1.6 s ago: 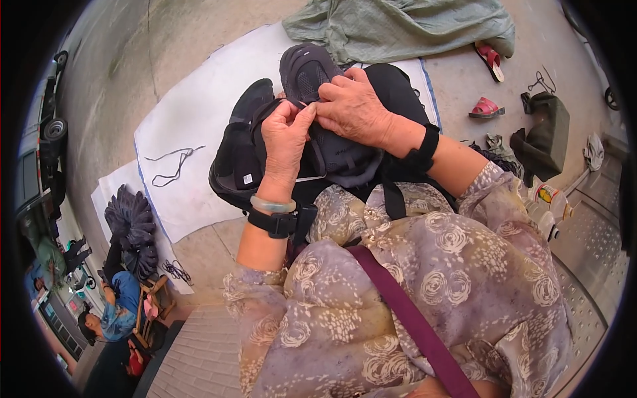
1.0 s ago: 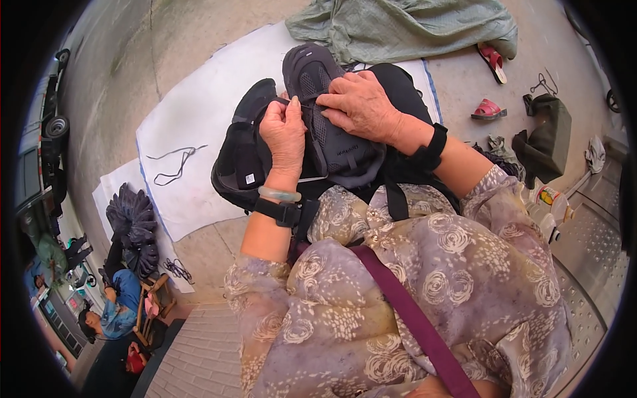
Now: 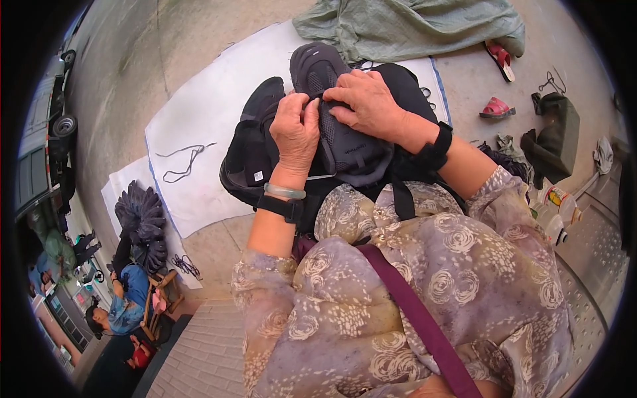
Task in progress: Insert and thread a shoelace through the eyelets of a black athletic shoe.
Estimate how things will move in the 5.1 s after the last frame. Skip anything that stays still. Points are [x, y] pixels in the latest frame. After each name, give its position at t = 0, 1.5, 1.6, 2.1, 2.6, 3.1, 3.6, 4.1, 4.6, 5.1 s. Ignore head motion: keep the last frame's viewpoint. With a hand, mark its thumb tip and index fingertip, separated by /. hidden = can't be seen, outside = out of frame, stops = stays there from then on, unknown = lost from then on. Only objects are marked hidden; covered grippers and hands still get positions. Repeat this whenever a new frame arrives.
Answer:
black flat shoelace: [317, 98] [317, 105] [317, 106] [311, 112] [379, 105] [341, 96] [359, 112] [325, 98] [327, 96] [337, 107]
left hand: [316, 103]/[304, 102] [312, 117]/[315, 107] [311, 116]/[318, 106] [314, 110]/[316, 106] [318, 109]/[315, 88] [309, 101]/[313, 90] [305, 100]/[308, 93] [318, 103]/[308, 106] [308, 97]/[303, 97] [294, 89]/[294, 73]
right hand: [338, 109]/[328, 101] [326, 114]/[325, 98] [326, 112]/[324, 97] [316, 109]/[317, 97] [495, 146]/[499, 147] [364, 101]/[365, 98] [445, 154]/[445, 153] [335, 92]/[333, 90] [343, 93]/[344, 79] [367, 116]/[377, 119]

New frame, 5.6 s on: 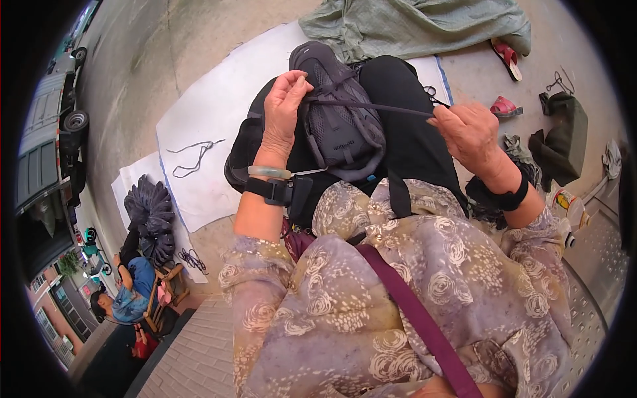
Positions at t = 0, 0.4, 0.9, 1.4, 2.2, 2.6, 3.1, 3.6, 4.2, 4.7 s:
black flat shoelace: [353, 104] [335, 94] [342, 94] [355, 90] [311, 109] [353, 97] [310, 95] [194, 89] [308, 75] [300, 73]
left hand: [301, 78]/[309, 77] [320, 82]/[300, 74] [341, 100]/[305, 58] [343, 101]/[342, 93] [171, 242]/[173, 247] [86, 285]/[78, 258] [31, 229]/[36, 228] [178, 99]/[177, 94] [302, 83]/[292, 70] [294, 80]/[290, 73]
right hand: [430, 126]/[443, 122] [352, 128]/[363, 86] [358, 102]/[354, 86] [368, 96]/[350, 92] [364, 107]/[361, 81] [568, 83]/[545, 57] unknown

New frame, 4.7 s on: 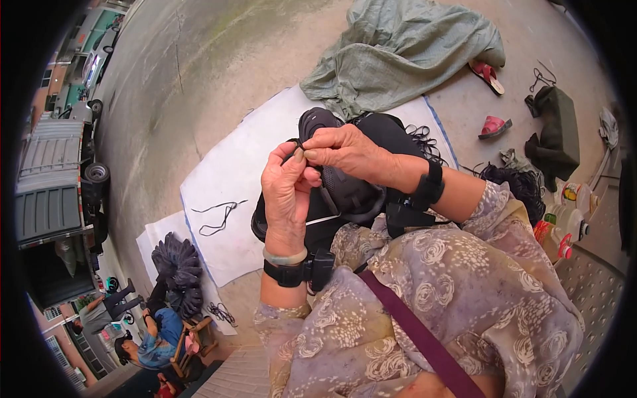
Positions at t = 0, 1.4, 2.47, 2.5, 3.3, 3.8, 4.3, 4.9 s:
black flat shoelace: [301, 145] [434, 156] [384, 204] [384, 204] [364, 188] [380, 179] [350, 173] [354, 169]
left hand: [297, 152]/[294, 145] [393, 233]/[375, 234] [409, 235]/[395, 236] [409, 235]/[394, 236] [404, 232]/[386, 236] [409, 235]/[390, 242] [425, 241]/[411, 238] [431, 225]/[420, 222]
right hand: [309, 155]/[299, 154] [506, 36]/[506, 39] [310, 171]/[310, 167] [307, 172]/[307, 168] [317, 153]/[315, 143] [326, 139]/[332, 127] [389, 177]/[367, 149] [368, 183]/[350, 161]

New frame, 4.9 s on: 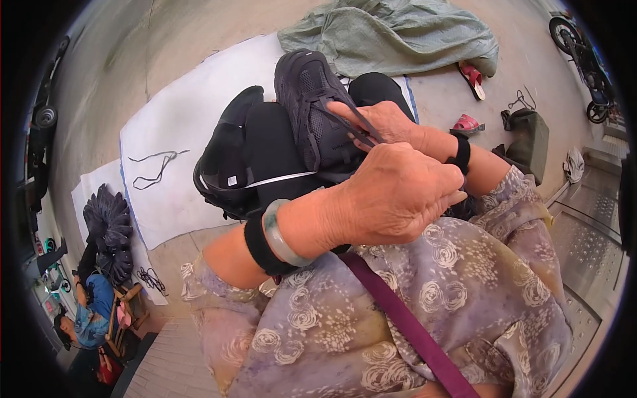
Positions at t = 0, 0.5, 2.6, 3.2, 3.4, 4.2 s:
black athletic shoe: [320, 111] [316, 118] [316, 118] [311, 120] stops
black flat shoelace: [350, 119] [350, 105] [306, 113] [325, 96] [316, 93] [299, 107]
left hand: [451, 201]/[440, 196] [209, 188]/[222, 198] [38, 224]/[43, 225] [319, 114]/[317, 105] [302, 101]/[304, 100] [124, 163]/[136, 167]
right hand: [351, 143]/[334, 113] [444, 121]/[443, 121] unknown

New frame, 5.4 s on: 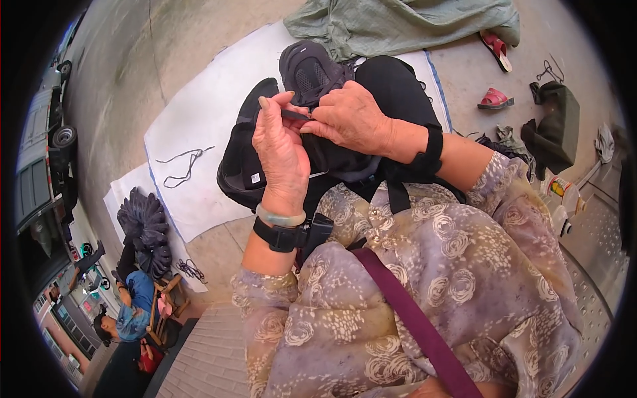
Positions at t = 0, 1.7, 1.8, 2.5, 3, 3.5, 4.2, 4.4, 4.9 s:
black flat shoelace: [297, 115] [305, 115] [305, 115] [351, 102] [346, 104] [328, 104] [351, 106] [338, 105] [332, 95]
left hand: [265, 100]/[290, 96] [312, 123]/[297, 107] [308, 122]/[299, 109] [302, 121]/[302, 108] [285, 94]/[278, 94] [295, 106]/[294, 110] [283, 94]/[288, 102] [308, 96]/[305, 97] [332, 106]/[325, 104]
right hand: [307, 136]/[325, 125] [326, 111]/[320, 108] [318, 117]/[315, 111] [469, 107]/[470, 102] [425, 109]/[423, 96] [353, 107]/[354, 98] [444, 116]/[454, 118] [377, 121]/[384, 81] [349, 108]/[340, 93]

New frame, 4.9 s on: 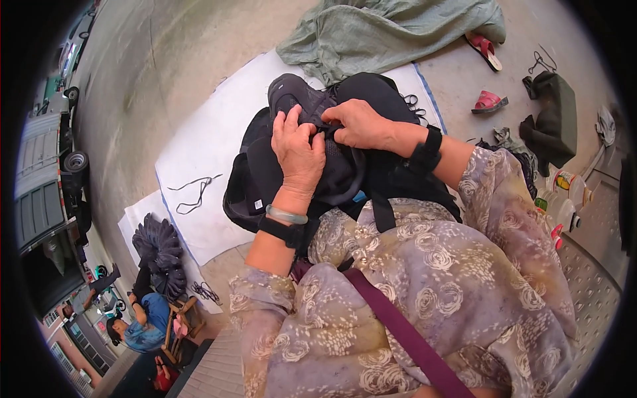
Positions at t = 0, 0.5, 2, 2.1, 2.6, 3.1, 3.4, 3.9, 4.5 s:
black flat shoelace: [321, 127] [325, 133] [319, 135] [319, 136] [317, 136] [305, 146] [315, 141] [315, 140] [319, 136]
left hand: [322, 138]/[316, 136] [325, 147]/[319, 142] [306, 144]/[294, 140] [309, 146]/[303, 135] [303, 151]/[305, 149] [228, 215]/[228, 210] [239, 215]/[237, 210] [181, 260]/[179, 258] [168, 256]/[174, 260]
right hand: [339, 138]/[329, 124] [340, 147]/[327, 136] [336, 129]/[347, 128] [334, 133]/[346, 129] [330, 128]/[351, 126] [337, 127]/[340, 123] [383, 129]/[382, 123] [502, 62]/[498, 55] [514, 60]/[514, 70]

